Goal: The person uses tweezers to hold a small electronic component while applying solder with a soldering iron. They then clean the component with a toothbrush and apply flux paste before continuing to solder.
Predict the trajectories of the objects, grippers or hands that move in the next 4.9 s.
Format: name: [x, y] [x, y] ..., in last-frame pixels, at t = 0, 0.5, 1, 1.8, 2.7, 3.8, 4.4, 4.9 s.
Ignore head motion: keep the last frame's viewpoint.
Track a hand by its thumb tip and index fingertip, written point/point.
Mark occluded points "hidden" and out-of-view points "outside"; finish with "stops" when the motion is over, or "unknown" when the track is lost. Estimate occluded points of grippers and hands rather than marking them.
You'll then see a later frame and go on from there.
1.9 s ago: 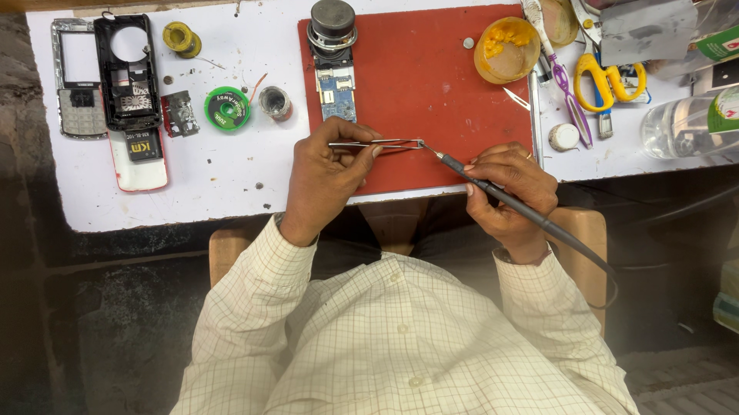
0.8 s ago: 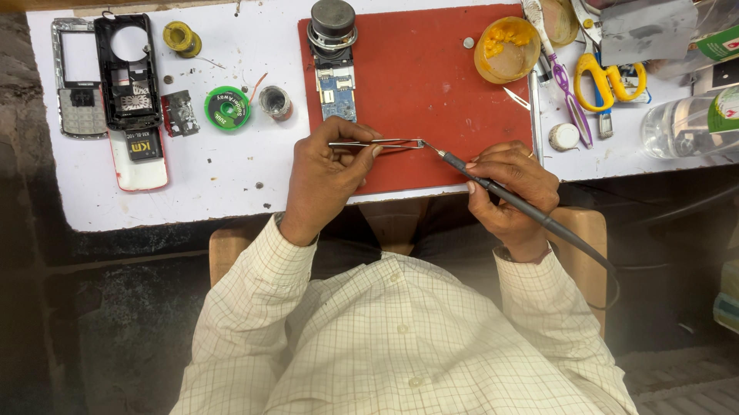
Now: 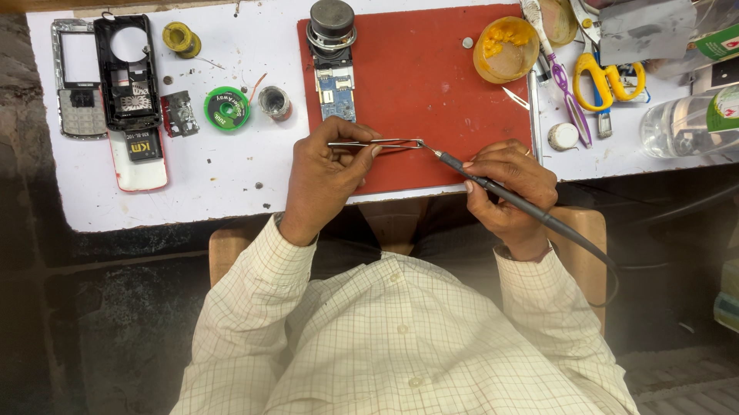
dark grey soldering iron: [513, 199] [513, 197] [517, 196] [519, 195] [525, 181] [544, 138] [539, 146] [418, 63]
right hand: [468, 179]/[469, 165] [468, 178]/[470, 164] [474, 177]/[475, 163] [475, 176]/[477, 164] [480, 170]/[480, 154] [538, 133]/[526, 129] [524, 139]/[520, 128] [366, 69]/[365, 47]

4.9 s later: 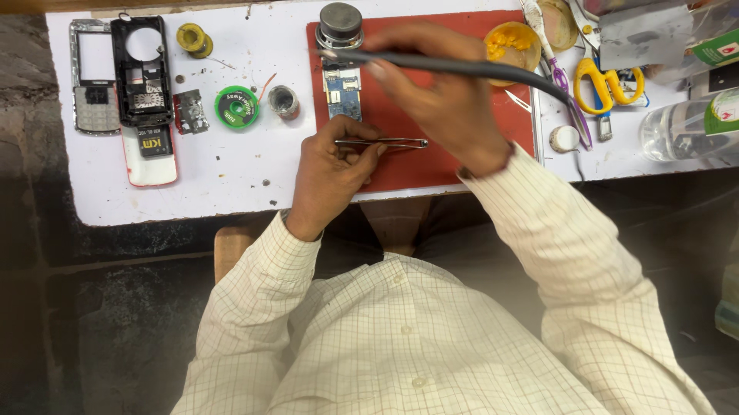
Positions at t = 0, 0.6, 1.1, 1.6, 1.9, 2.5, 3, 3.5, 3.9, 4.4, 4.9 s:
dark grey soldering iron: [427, 63] [308, 43] [310, 41] [309, 43] [306, 29] [505, 79] [532, 124] [534, 181] [528, 183] stops
right hand: [376, 68]/[375, 47] [272, 66]/[267, 50] [269, 67]/[264, 51] [269, 69]/[265, 53] [273, 52]/[269, 36] [507, 63]/[489, 71] [535, 116]/[521, 119] [491, 169]/[498, 158] [483, 169]/[491, 159] stops

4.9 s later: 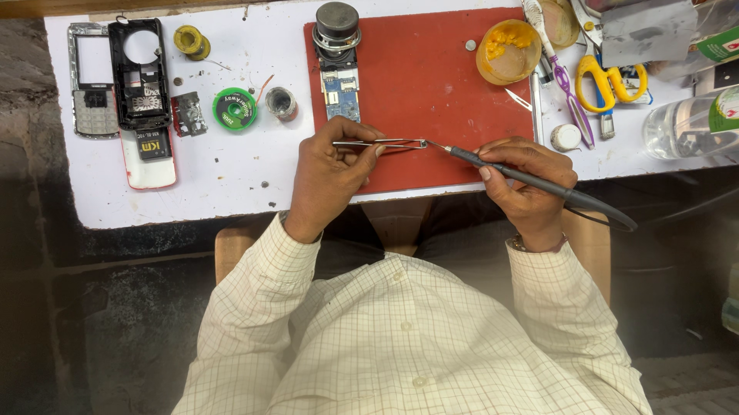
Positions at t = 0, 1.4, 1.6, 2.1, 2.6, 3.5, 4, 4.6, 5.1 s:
dark grey soldering iron: [525, 178] [524, 181] [523, 182] [522, 181] [521, 179] [527, 180] [525, 181] [553, 160] [548, 176]
right hand: [480, 165]/[488, 155] [480, 167]/[485, 156] [480, 167]/[485, 156] [477, 168]/[481, 156] [477, 166]/[481, 155] [481, 167]/[485, 155] [480, 168]/[485, 157] [534, 151]/[529, 144] [513, 165]/[519, 153]

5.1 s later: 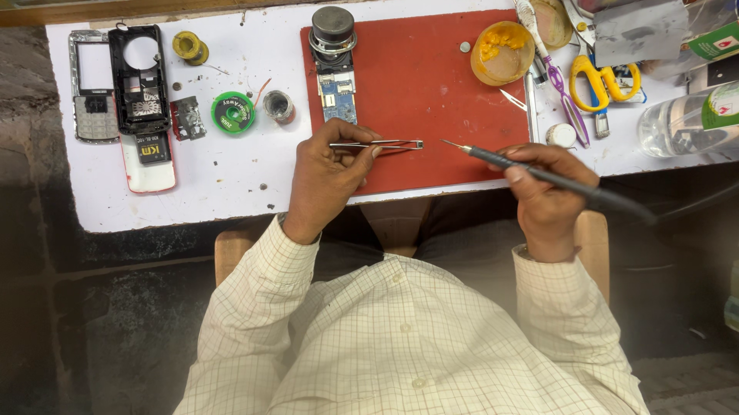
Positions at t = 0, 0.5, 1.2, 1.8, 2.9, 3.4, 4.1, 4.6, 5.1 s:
dark grey soldering iron: [543, 175] [513, 194] [512, 195] [514, 194] [514, 192] [527, 177] [524, 172] stops
right hand: [509, 165]/[514, 153] [470, 178]/[481, 167] [470, 178]/[478, 168] [472, 177]/[480, 167] [471, 179]/[478, 166] [486, 169]/[491, 157] [476, 167]/[481, 153] stops

